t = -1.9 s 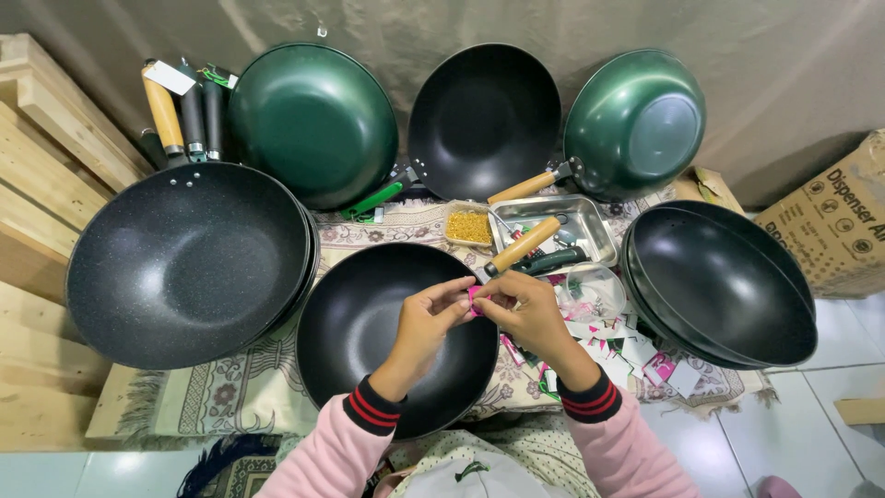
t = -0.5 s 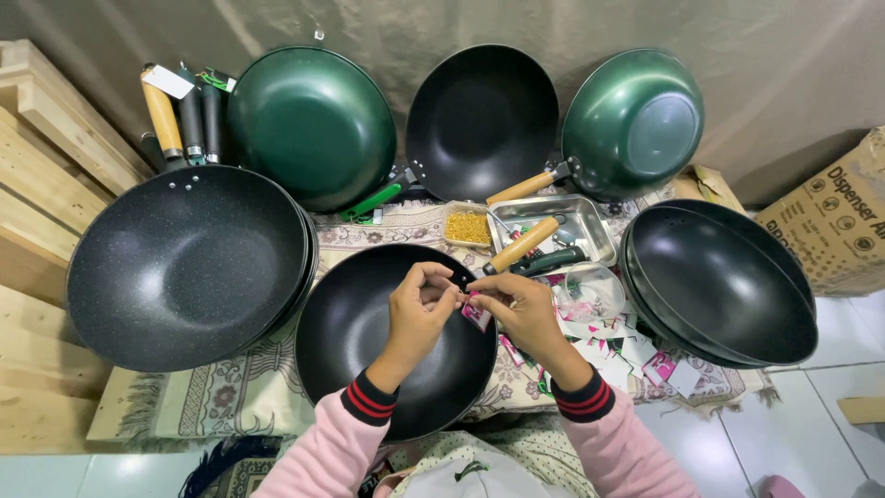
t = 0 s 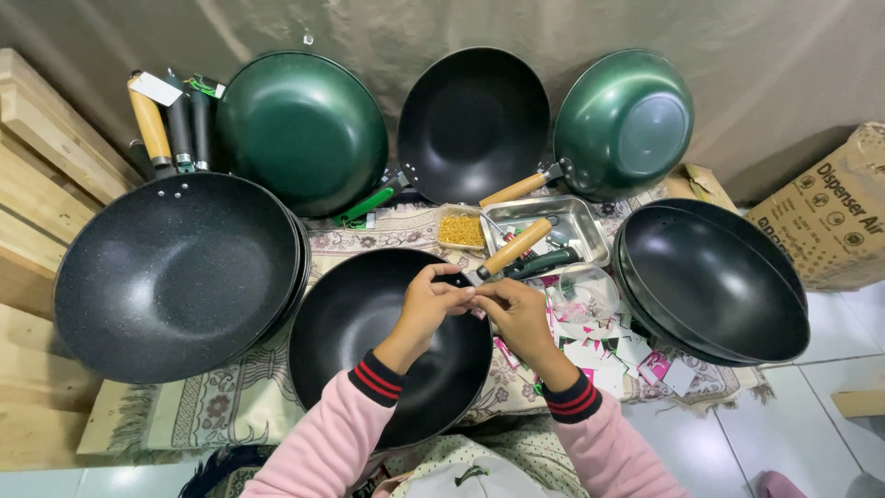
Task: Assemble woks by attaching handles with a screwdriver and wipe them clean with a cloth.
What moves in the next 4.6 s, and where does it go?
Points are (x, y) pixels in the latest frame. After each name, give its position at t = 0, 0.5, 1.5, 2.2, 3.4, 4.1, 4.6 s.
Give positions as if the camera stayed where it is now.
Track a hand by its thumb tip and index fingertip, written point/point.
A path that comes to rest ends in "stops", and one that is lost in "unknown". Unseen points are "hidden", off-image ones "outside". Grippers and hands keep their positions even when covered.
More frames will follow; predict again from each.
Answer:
black wok with wooden handle: (390, 347) (392, 346) (336, 407) (342, 393) stops
pink hang tag: hidden hidden (493, 274) hidden hidden (491, 243) (490, 244)
left hand: (475, 289)/(458, 272) (471, 282)/(458, 264) (413, 322)/(398, 311) (485, 258)/(486, 223) (497, 229)/(481, 232) (483, 215)/(479, 216) (475, 214)/(473, 213)
right hand: (470, 299)/(470, 291) (499, 292)/(501, 285) (495, 252)/(497, 250) (490, 238)/(489, 234) (485, 239)/(485, 231) (496, 228)/(498, 225) (498, 238)/(500, 228)

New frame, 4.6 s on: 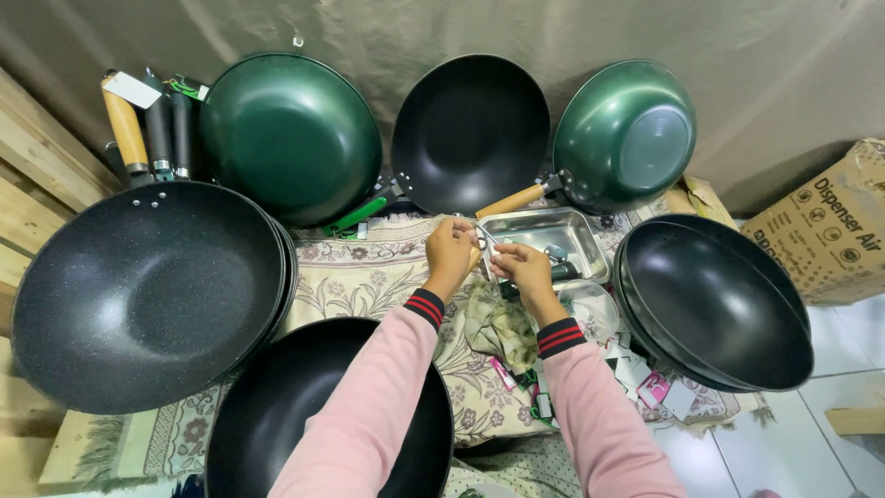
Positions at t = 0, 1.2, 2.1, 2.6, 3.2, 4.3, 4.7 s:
left hand: (472, 233)/(470, 232) (479, 243)/(470, 228) (482, 248)/(476, 234) (478, 246)/(472, 235) (486, 251)/(479, 247) (486, 252)/(478, 249) (485, 249)/(472, 240)

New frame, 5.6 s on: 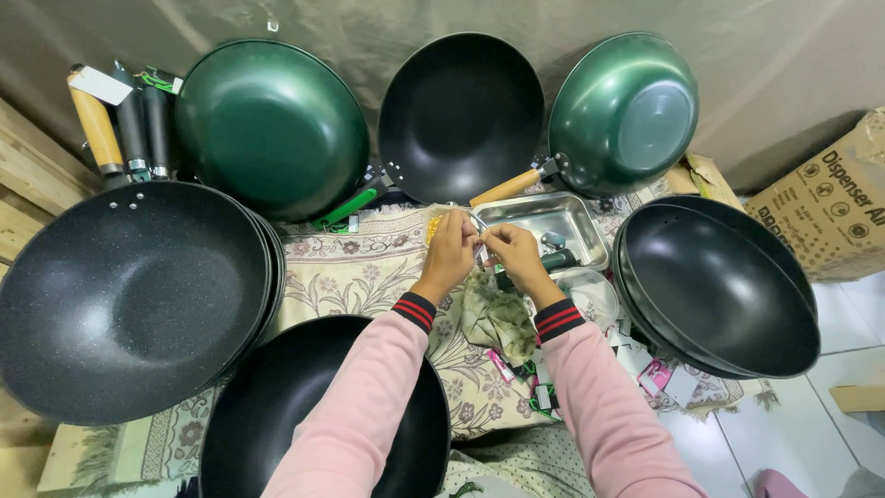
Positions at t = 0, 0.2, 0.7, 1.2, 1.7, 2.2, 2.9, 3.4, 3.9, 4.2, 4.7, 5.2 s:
black wok with wooden handle: (325, 422) (325, 422) (325, 422) (328, 416) (330, 420) (328, 422) (330, 421) (330, 423) (329, 424) (329, 424) (341, 412) (400, 347)
stained pale green cloth: (494, 317) (494, 317) (494, 317) (475, 295) (464, 296) (420, 295) (450, 262) (455, 255) (470, 251) (430, 286) (446, 279) (506, 235)
left hand: (477, 235)/(467, 235) (478, 234)/(465, 234) (469, 241)/(459, 223) (439, 320)/(417, 298) (428, 317)/(418, 296) (425, 321)/(416, 310) (426, 322)/(418, 308) (426, 321)/(417, 311) (426, 322)/(417, 311) (419, 324)/(413, 318) (444, 312)/(422, 297) (367, 291)/(350, 252)
right hand: (478, 234)/(479, 236) (478, 236)/(477, 237) (498, 233)/(498, 225) (460, 325)/(478, 288) (469, 321)/(468, 304) (406, 301)/(419, 291) (422, 267)/(431, 259) (436, 256)/(444, 252) (425, 249)/(431, 247) (412, 303)/(399, 289) (463, 280)/(446, 270) (515, 243)/(502, 226)

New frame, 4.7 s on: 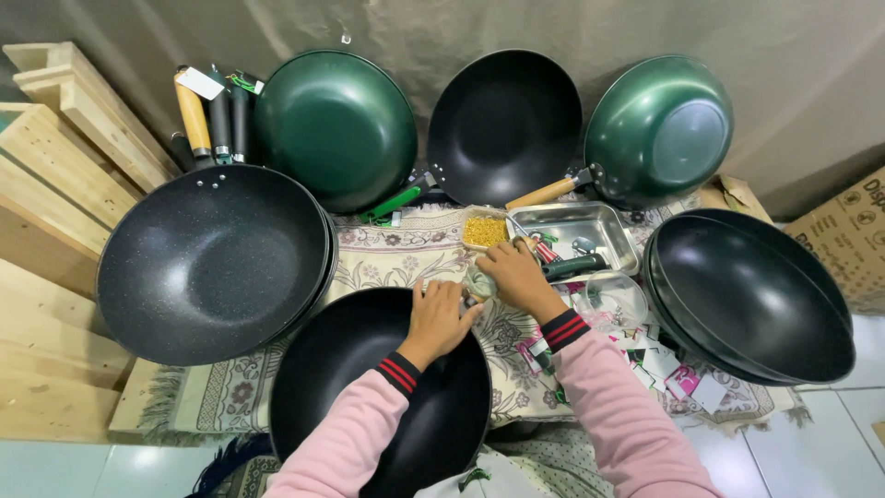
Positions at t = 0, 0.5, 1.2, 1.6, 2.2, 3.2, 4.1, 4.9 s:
black wok with wooden handle: (380, 393) (439, 337) (437, 340) (441, 343) stops
stained pale green cloth: (484, 277) (545, 239) (504, 269) (473, 349) (409, 278) (467, 318) (462, 391) (405, 283)
left hand: (483, 306)/(461, 291) (409, 283)/(396, 245) (393, 279)/(395, 246) (394, 281)/(397, 248) (405, 268)/(397, 250) stops
right hand: (500, 280)/(484, 270) (552, 248)/(540, 231) (504, 288)/(500, 284) (482, 350)/(457, 326) (411, 294)/(403, 267) (477, 318)/(463, 305) (474, 404)/(446, 390) (405, 309)/(392, 273)

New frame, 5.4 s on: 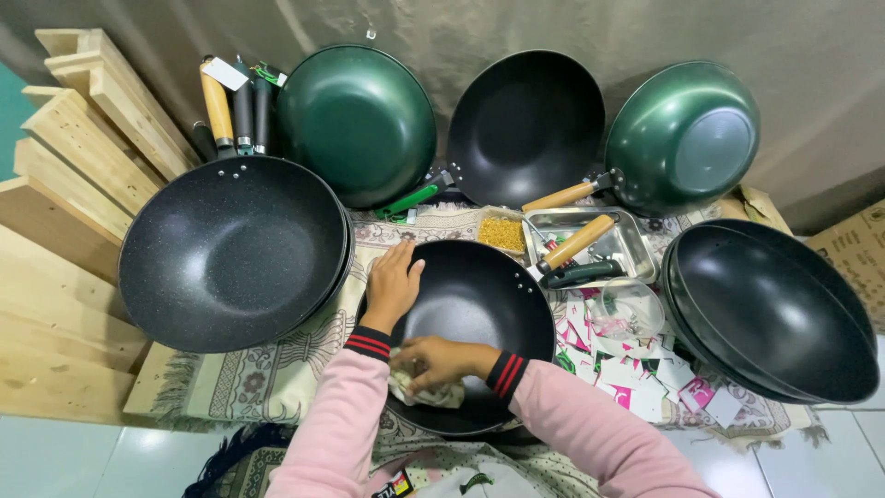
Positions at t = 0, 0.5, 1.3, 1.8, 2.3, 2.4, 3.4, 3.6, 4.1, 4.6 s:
stained pale green cloth: (422, 385) (487, 334) (474, 372) (487, 286) (421, 339) (432, 376) (492, 264) (459, 250) (413, 325) (470, 358)
left hand: (422, 261)/(413, 242) (428, 277)/(415, 243) (469, 361)/(479, 353) (488, 276)/(491, 276) (429, 336)/(404, 311) (432, 389)/(420, 353) (484, 256)/(486, 257) (442, 241)/(444, 242) (396, 320)/(395, 320) (464, 362)/(467, 340)
right hand: (407, 394)/(389, 367) (493, 342)/(473, 312) (536, 300)/(545, 295) (544, 298)/(544, 294) stops

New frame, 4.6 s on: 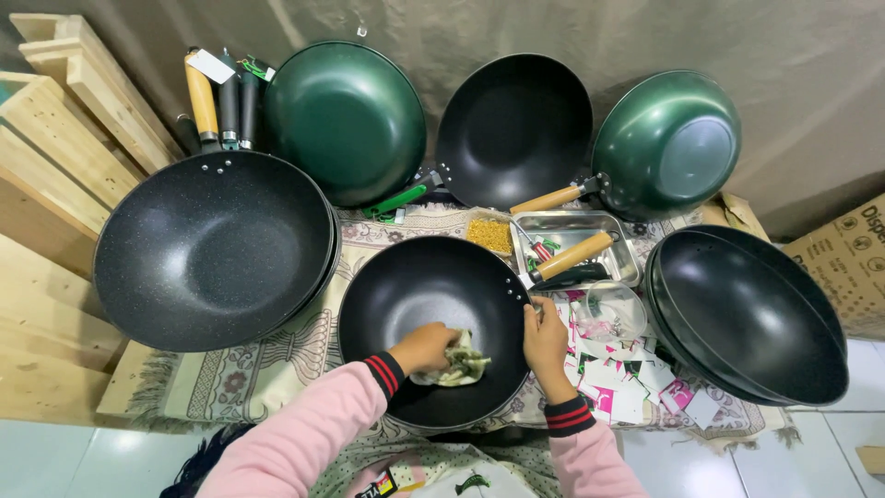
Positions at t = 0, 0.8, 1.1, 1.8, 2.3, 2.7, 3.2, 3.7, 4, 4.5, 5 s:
black wok with wooden handle: (436, 332) (437, 331) (439, 329) (438, 327) (437, 328) (437, 326) (435, 327) (460, 309) (487, 297) (478, 315) (463, 300)
pink hang tag: hidden hidden hidden hidden hidden hidden hidden (664, 191) (665, 140) (676, 70) (544, 84)
stained pale green cloth: (456, 361) (469, 356) (458, 320) (468, 381) (525, 278) (526, 278) (524, 288) (549, 266) (564, 235) (608, 147) (536, 147)
left hand: (450, 365)/(453, 343) (454, 358)/(461, 345) (443, 329)/(444, 311) (424, 303)/(429, 292) (433, 324)/(432, 295) (439, 329)/(439, 296) (513, 369)/(500, 340) (535, 355)/(524, 363) (510, 342)/(491, 355) (450, 324)/(443, 339) (418, 271)/(409, 307)
right hand: (530, 305)/(531, 302) (530, 307)/(531, 302) (506, 307)/(506, 289) (466, 383)/(456, 378) (536, 275)/(536, 265) (516, 263)/(527, 268) (514, 296)/(528, 282) (537, 272)/(555, 264) (560, 232)/(576, 230) (640, 116)/(658, 131) (527, 134)/(561, 106)

